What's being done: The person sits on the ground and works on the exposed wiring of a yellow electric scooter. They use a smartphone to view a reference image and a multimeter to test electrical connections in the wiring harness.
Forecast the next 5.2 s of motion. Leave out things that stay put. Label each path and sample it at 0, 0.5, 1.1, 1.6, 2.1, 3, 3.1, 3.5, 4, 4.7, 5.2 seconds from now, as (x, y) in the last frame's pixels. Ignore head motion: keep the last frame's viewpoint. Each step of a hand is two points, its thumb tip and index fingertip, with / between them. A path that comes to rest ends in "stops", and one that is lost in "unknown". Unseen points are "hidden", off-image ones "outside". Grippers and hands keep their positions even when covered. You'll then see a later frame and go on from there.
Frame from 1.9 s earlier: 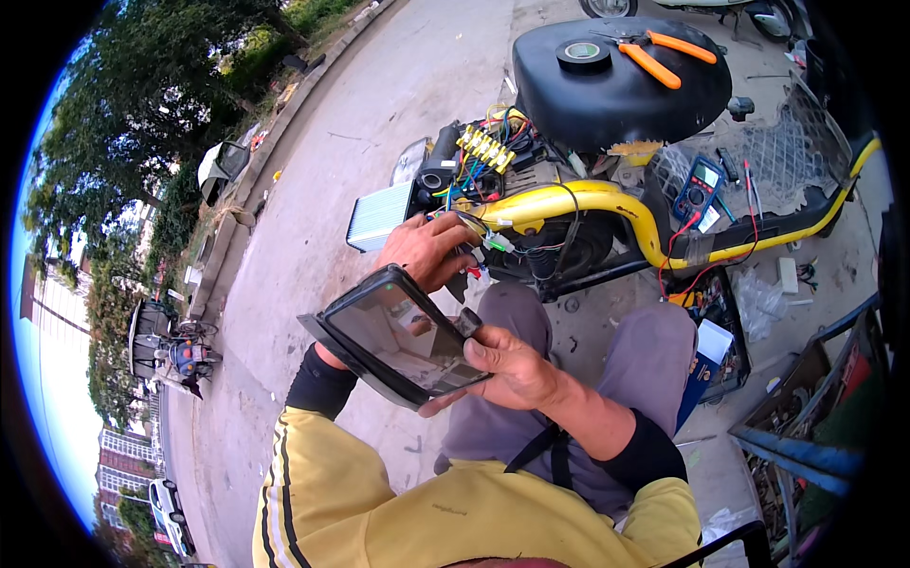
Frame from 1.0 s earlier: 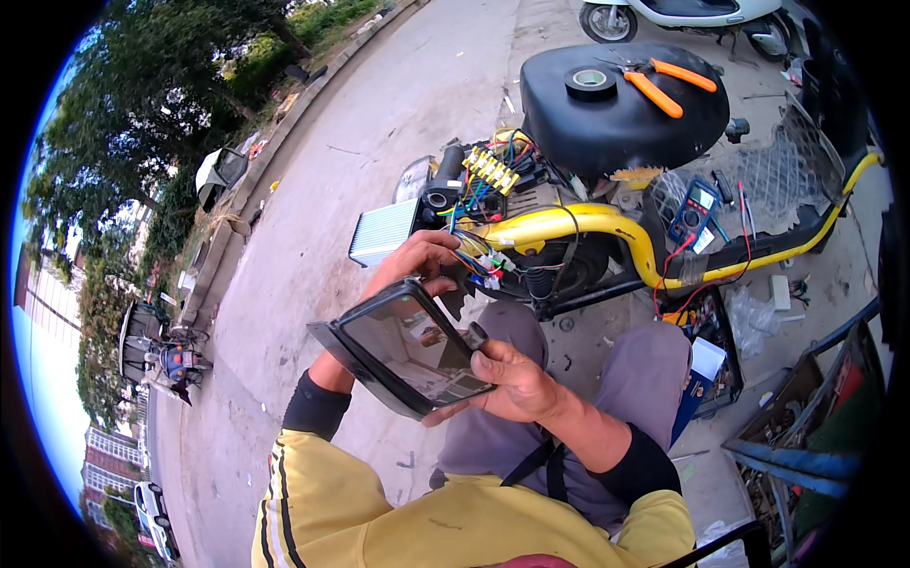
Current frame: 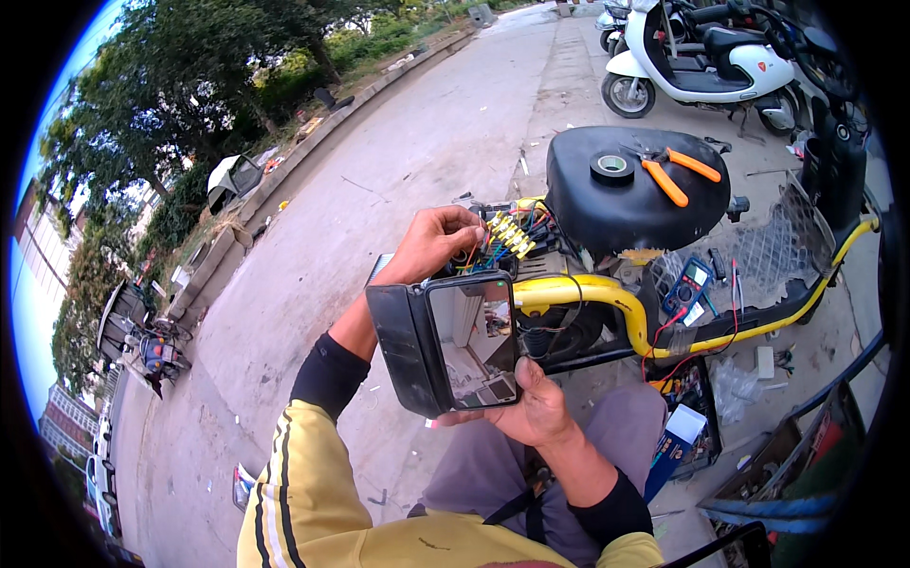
smartphone in black flip case: (466, 344) (463, 331) (464, 322) (463, 321) (452, 319) (442, 320) stops
bundle of coloured wires with connectors: (481, 261) (475, 254) (481, 252) (487, 253) (485, 252) (490, 276) (492, 276) (497, 282) stops
right hand: (531, 358)/(468, 334) (524, 342)/(466, 325) (525, 336)/(468, 317) (521, 338)/(467, 314) (514, 335)/(458, 314) (498, 336)/(454, 304) (500, 335)/(455, 303) (505, 335)/(451, 308) (504, 336)/(450, 314) (507, 335)/(457, 309) (501, 334)/(449, 310)

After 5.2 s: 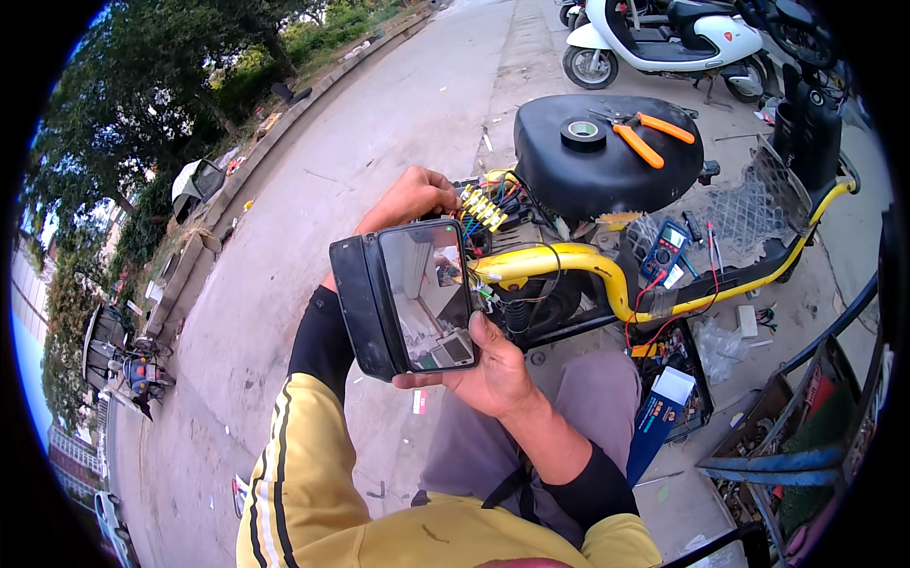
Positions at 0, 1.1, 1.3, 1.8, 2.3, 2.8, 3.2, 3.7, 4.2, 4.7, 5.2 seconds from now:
smartphone in black flip case: (424, 297) (390, 319) (392, 316) (417, 310) (430, 314) (439, 313) (435, 317) (421, 321) (411, 319) (393, 319) (391, 307)
bundle of coloured wires with connectors: (473, 264) (458, 278) (459, 277) (464, 273) (471, 268) (466, 241) (468, 247) (453, 282) stops
right hand: (485, 311)/(428, 292) (448, 329)/(403, 320) (450, 329)/(406, 320) (475, 321)/(426, 308) (490, 318)/(432, 314) (498, 322)/(440, 313) (496, 324)/(440, 312) (469, 334)/(429, 324) (458, 334)/(422, 323) (442, 335)/(400, 327) (438, 321)/(401, 313)

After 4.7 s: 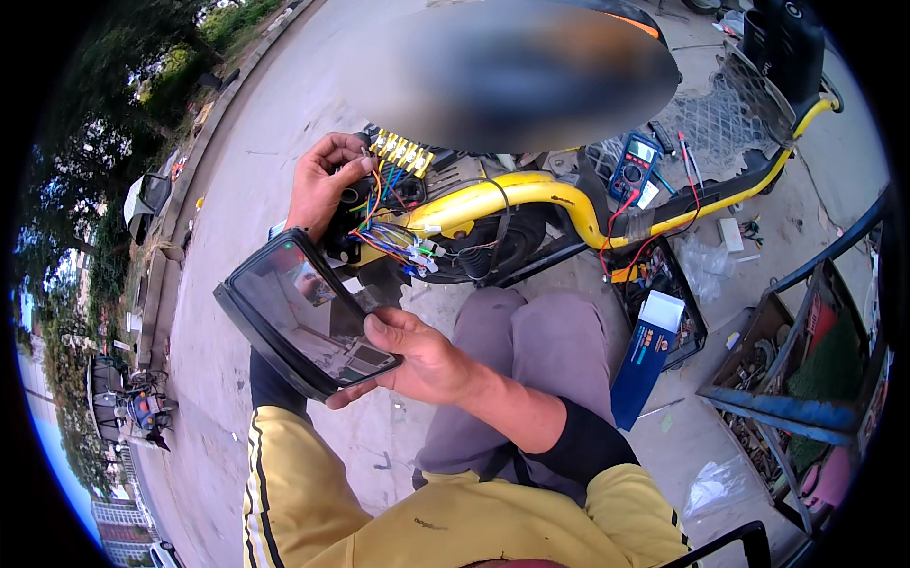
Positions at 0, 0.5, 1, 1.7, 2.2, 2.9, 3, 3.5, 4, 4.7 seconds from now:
smartphone in black flip case: (314, 312) (309, 299) (307, 293) (324, 286) (328, 285) (326, 285) (331, 281) (332, 281) (340, 271) (326, 278)
bundle of coloured wires with connectors: (388, 237) (387, 239) (387, 243) (397, 233) (400, 236) (397, 237) (403, 234) (404, 233) (407, 232) (395, 237)
right hand: (373, 318)/(327, 318) (364, 303)/(323, 301) (360, 299)/(322, 300) (391, 283)/(340, 284) (397, 284)/(340, 289) (393, 286)/(339, 287) (397, 284)/(341, 284) (400, 281)/(342, 284) (408, 271)/(350, 268) (389, 277)/(338, 280)

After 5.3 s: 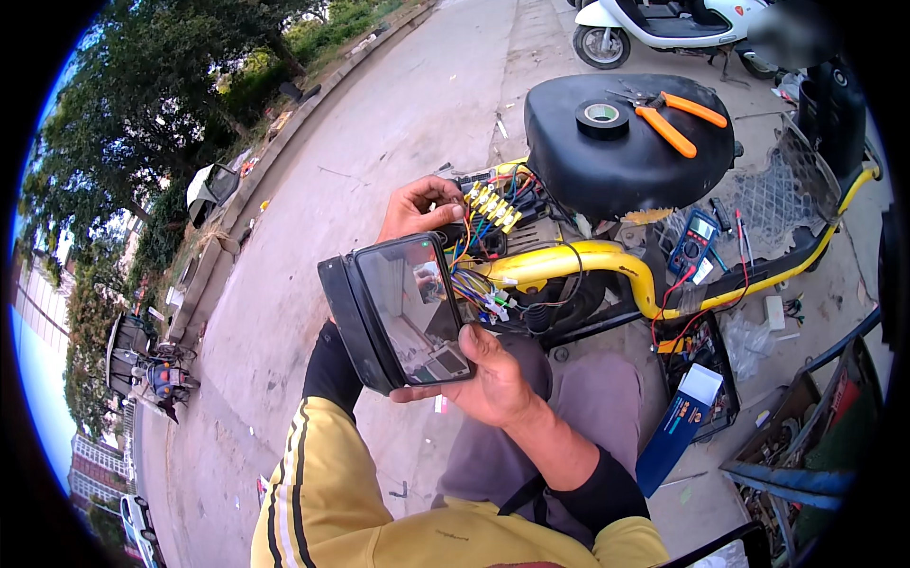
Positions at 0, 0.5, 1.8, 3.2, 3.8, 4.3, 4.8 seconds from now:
smartphone in black flip case: (409, 311) (406, 313) (379, 373) hidden (436, 364) (433, 415) (348, 419)
bundle of coloured wires with connectors: (472, 284) (470, 284) (477, 289) (463, 286) (448, 284) (452, 285) (461, 289)
left hand: (461, 210)/(458, 200) (459, 211)/(458, 205) (443, 268)/(441, 257) (427, 325)/(425, 307) (410, 327)/(412, 309) (407, 335)/(408, 319) (406, 322)/(409, 309)
right hand: (475, 323)/(421, 305) (468, 326)/(419, 316) (448, 378)/(398, 377) (441, 425)/(402, 410) (432, 421)/(404, 413) (424, 421)/(409, 429) (406, 412)/(381, 405)

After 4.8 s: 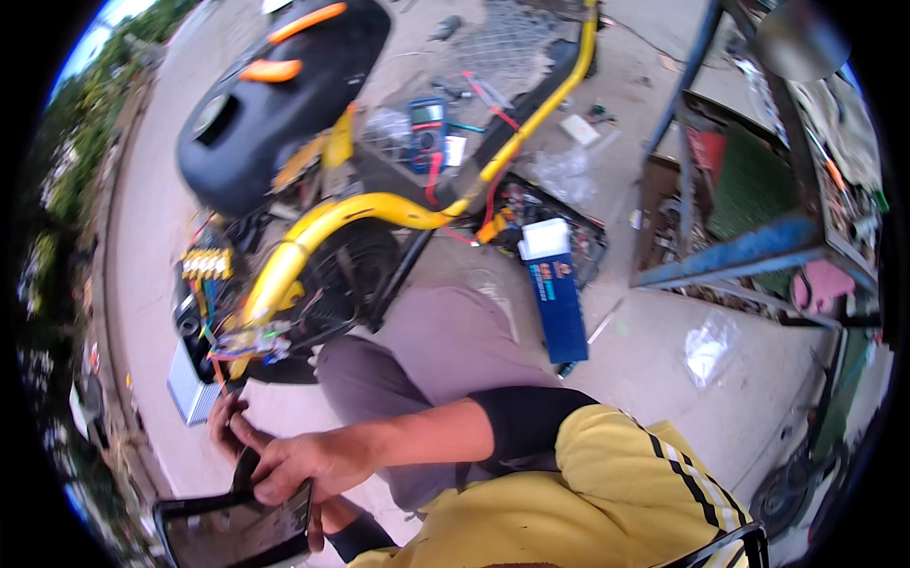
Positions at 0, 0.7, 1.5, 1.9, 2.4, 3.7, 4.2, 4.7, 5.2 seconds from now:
smartphone in black flip case: (237, 528) (250, 504) (253, 507) (252, 502) (247, 502) (242, 483) (243, 481) (237, 484) (231, 477)
bundle of coloured wires with connectors: (247, 342) (221, 356) (236, 348) (234, 345) (243, 346) (239, 349) (225, 358) (216, 367) (216, 367)
left hand: (232, 405)/(225, 393) (229, 399)/(232, 383) (251, 356)/(249, 339) (250, 338)/(250, 320) (247, 342)/(251, 328) (254, 355)/(242, 350) (253, 342)/(238, 337) (220, 321)/(215, 302) (238, 309)/(236, 299)
right hand: (263, 492)/(251, 497) (282, 472)/(276, 502) (289, 476)/(273, 510) (289, 472)/(266, 500) (284, 471)/(265, 502) (279, 453)/(258, 483) (286, 452)/(255, 470) (279, 458)/(245, 473) (275, 450)/(237, 462)

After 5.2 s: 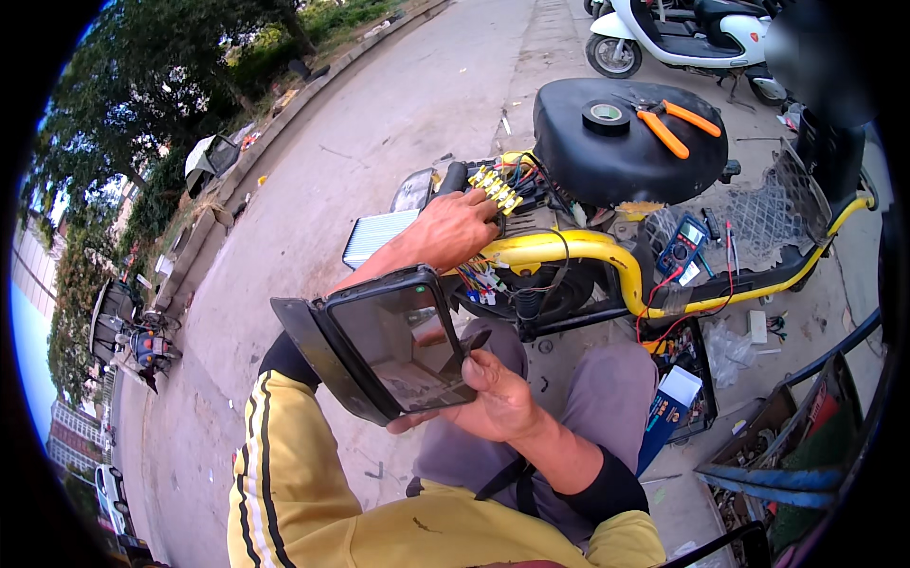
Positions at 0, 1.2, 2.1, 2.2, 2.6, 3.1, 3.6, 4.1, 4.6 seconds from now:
smartphone in black flip case: (397, 342) (394, 344) (405, 344) (403, 344) (408, 338) (413, 331) (425, 323) stops
left hand: (480, 243)/(483, 235) (457, 213)/(460, 203) (439, 166)/(450, 160) (439, 161)/(450, 156) (454, 156)/(457, 149) (462, 165)/(468, 162) (471, 160)/(475, 157) stops

